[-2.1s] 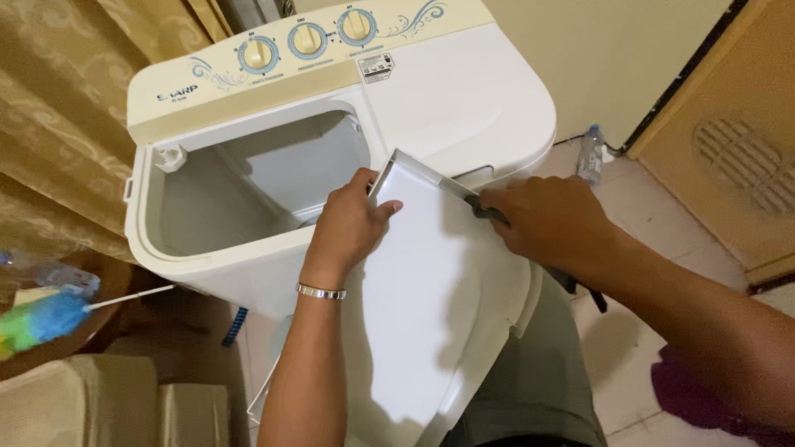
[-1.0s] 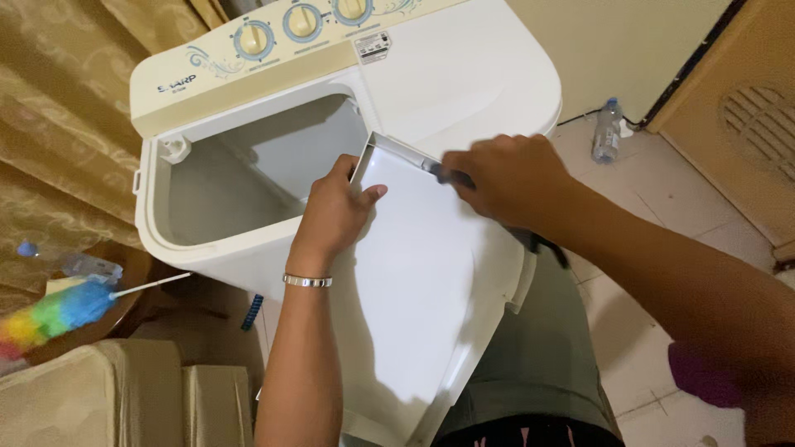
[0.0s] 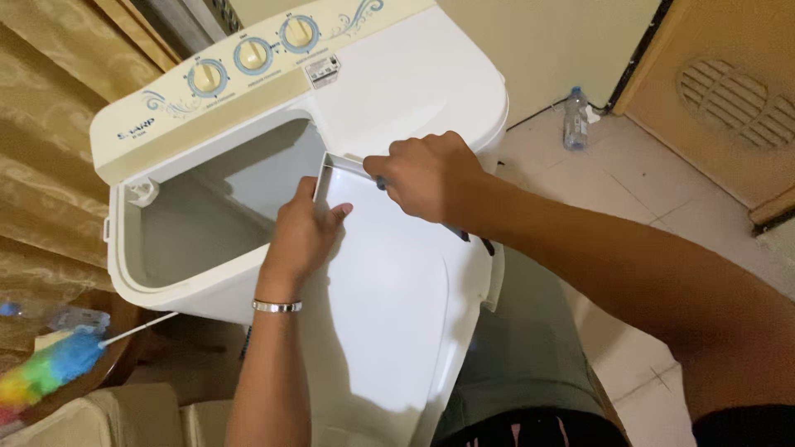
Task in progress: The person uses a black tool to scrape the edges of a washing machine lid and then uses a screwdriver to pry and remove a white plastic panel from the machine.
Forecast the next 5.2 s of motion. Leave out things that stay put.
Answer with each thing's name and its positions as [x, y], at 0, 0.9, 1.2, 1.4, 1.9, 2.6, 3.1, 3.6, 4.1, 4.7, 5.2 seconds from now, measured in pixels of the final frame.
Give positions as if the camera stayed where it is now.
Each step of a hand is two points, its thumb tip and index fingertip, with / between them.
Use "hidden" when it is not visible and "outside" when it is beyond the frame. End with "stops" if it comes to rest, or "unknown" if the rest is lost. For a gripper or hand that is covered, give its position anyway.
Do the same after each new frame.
white plastic washing machine lid: [383, 310] [385, 304] [390, 304] [390, 305] [387, 299] stops
dark gray cloth: [441, 214] [494, 228] [456, 213] [447, 215] [535, 226] [508, 243] [483, 237] [515, 250] [526, 263] [510, 250] [487, 242]
right hand: [397, 190]/[385, 178] [443, 200]/[432, 190] [405, 184]/[395, 174] [402, 185]/[392, 176] [492, 185]/[489, 158] [457, 204]/[449, 196] [439, 198]/[438, 193] [469, 214]/[468, 200] [485, 227]/[483, 216] [469, 209]/[468, 201] [445, 201]/[445, 197]

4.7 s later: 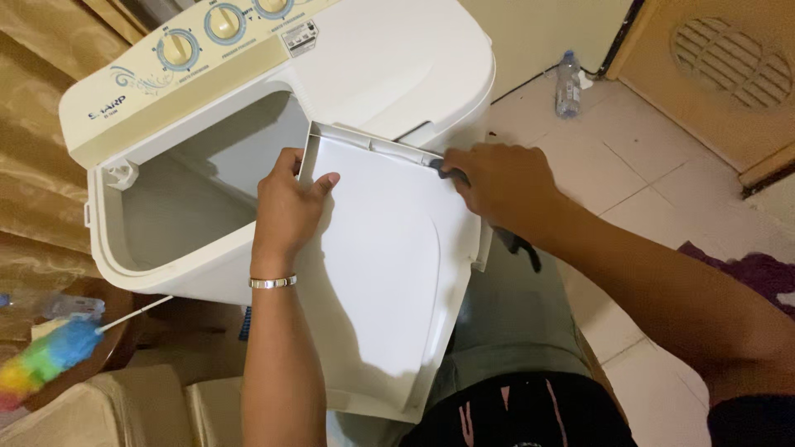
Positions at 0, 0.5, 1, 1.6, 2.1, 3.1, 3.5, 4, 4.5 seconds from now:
dark gray cloth: [497, 221] [473, 215] [526, 243] [519, 243] [533, 277] [521, 277] [494, 219] [528, 277] [502, 228]
left hand: [339, 174]/[313, 163] [337, 175]/[311, 156] [339, 181]/[318, 170] [331, 177]/[307, 166] [332, 180]/[309, 169] [322, 173]/[300, 163] [323, 175]/[298, 161] [334, 175]/[311, 163] [336, 177]/[309, 163]
right hand: [455, 181]/[453, 173] [430, 174]/[430, 169] [481, 208]/[479, 185] [475, 199]/[475, 183] [482, 233]/[478, 215] [474, 238]/[479, 220] [452, 171]/[454, 162] [483, 236]/[487, 221] [461, 176]/[462, 169]

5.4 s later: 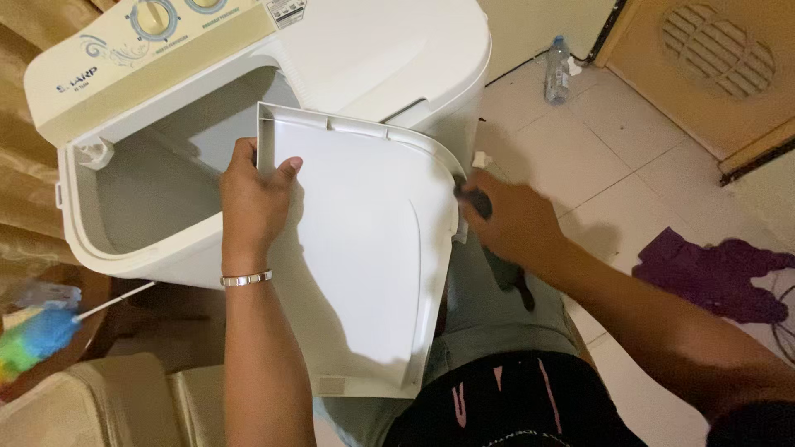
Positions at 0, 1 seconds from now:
dark gray cloth: [499, 253] [510, 287]
right hand: [461, 203]/[468, 183] [471, 260]/[469, 243]

